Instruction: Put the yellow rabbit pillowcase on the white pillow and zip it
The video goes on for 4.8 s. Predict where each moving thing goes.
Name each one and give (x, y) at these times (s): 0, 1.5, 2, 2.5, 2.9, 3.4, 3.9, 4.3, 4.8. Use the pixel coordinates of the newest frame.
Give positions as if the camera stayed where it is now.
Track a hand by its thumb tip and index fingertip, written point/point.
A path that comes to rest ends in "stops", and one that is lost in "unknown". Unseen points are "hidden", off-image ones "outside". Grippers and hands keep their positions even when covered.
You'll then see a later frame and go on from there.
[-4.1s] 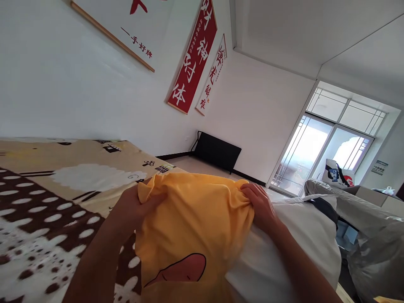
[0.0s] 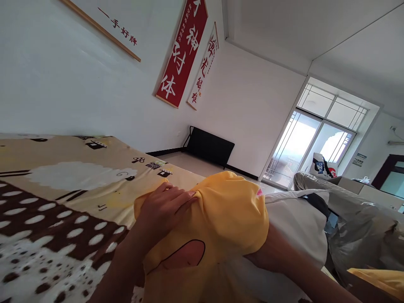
yellow rabbit pillowcase: (205, 223) (188, 179) (174, 191) (149, 195) (138, 209) (126, 213) (138, 204) (152, 208) (149, 210)
white pillow with dark patch: (284, 240) (301, 286) (274, 286) (258, 289) (270, 288) (249, 266) (249, 280) (236, 288) (227, 290)
left hand: (192, 197)/(193, 200) (246, 201)/(257, 184) (225, 187)/(225, 194) (200, 194)/(207, 188) (221, 201)/(226, 196) (194, 175)/(205, 168) (229, 189)/(229, 189) (239, 199)/(241, 198) (219, 220)/(226, 220)
right hand: (233, 240)/(227, 226) (278, 164)/(263, 170) (273, 161)/(254, 170) (261, 169)/(248, 177) (246, 184)/(233, 181) (238, 216)/(226, 196) (236, 248)/(226, 227) (231, 223)/(223, 218) (233, 216)/(230, 214)

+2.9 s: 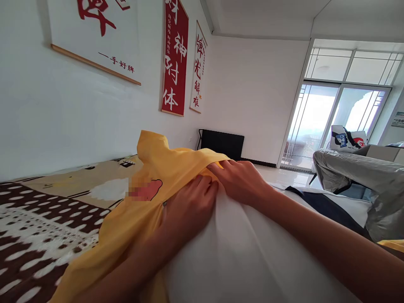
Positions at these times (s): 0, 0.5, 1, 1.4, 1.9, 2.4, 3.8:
yellow rabbit pillowcase: (139, 202) (140, 207) (152, 201) (161, 202) (163, 204) (158, 225) (187, 225)
white pillow with dark patch: (246, 248) (237, 237) (238, 246) (238, 256) (234, 259) (243, 253) (257, 234)
left hand: (204, 190)/(211, 185) (186, 173)/(197, 166) (225, 180)/(226, 180) (234, 187)/(237, 185) (219, 206)/(227, 206) (218, 279)/(226, 263) (236, 301)/(234, 295)
right hand: (225, 173)/(215, 172) (226, 200)/(217, 186) (225, 224)/(219, 210) (230, 207)/(225, 204) (237, 202)/(235, 201) (244, 195)/(243, 196) (256, 259)/(244, 248)

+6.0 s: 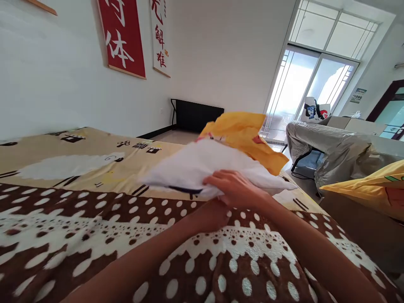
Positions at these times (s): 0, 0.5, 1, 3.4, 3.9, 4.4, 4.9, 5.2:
yellow rabbit pillowcase: (243, 136) (226, 157) (227, 157) (215, 184) (217, 192) (215, 192) (219, 190) (219, 189)
white pillow with dark patch: (211, 167) (222, 198) (226, 198) (214, 200) stops
left hand: (230, 225)/(234, 227) (220, 230)/(219, 234) (223, 202)/(223, 207) (171, 162)/(169, 166) unknown
right hand: (223, 195)/(206, 189) (244, 172)/(243, 164) (246, 165)/(242, 161) (270, 172)/(272, 177) (259, 182)/(265, 189) (267, 191)/(269, 195) (246, 184)/(243, 179) (244, 185)/(247, 188)

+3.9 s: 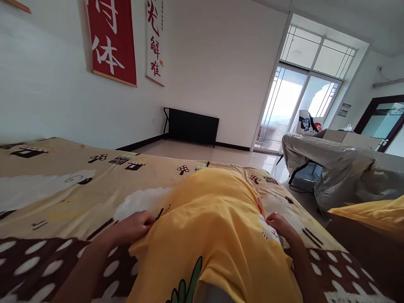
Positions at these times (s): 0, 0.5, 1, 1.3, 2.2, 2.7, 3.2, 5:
yellow rabbit pillowcase: (211, 229) (209, 232) (214, 234) (215, 233) (215, 232) (215, 233) (209, 232) (207, 205)
right hand: (265, 214)/(273, 223) (275, 225)/(279, 231) (251, 222)/(247, 213) (249, 223)/(252, 226) (251, 211)/(252, 215) (251, 216)/(246, 212) (240, 283)/(247, 295) (274, 218)/(271, 218)

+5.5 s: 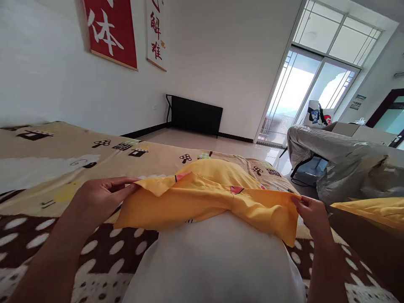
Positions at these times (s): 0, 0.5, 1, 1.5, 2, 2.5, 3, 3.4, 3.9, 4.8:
yellow rabbit pillowcase: (211, 195) (211, 188) (212, 185) (211, 185) (206, 187) (199, 170) stops
white pillow with dark patch: (215, 257) (215, 257) (215, 257) (215, 257) (217, 247) (202, 213) (205, 210) (210, 215) (223, 213) (220, 222)
left hand: (139, 184)/(137, 183) (136, 170)/(140, 170) (164, 186)/(164, 190) (204, 225)/(208, 225) (246, 298)/(242, 289) (193, 212)/(202, 208) (186, 211)/(200, 205) (209, 261)/(242, 240) (160, 215)/(168, 215) (148, 177)/(151, 184)
right hand: (291, 196)/(293, 204) (286, 196)/(318, 173) (272, 196)/(269, 202) (273, 195)/(274, 203) (259, 205)/(260, 215) outside/(302, 251) (272, 209)/(271, 202) (291, 187)/(282, 190) (297, 187)/(290, 189) (286, 198)/(284, 201)

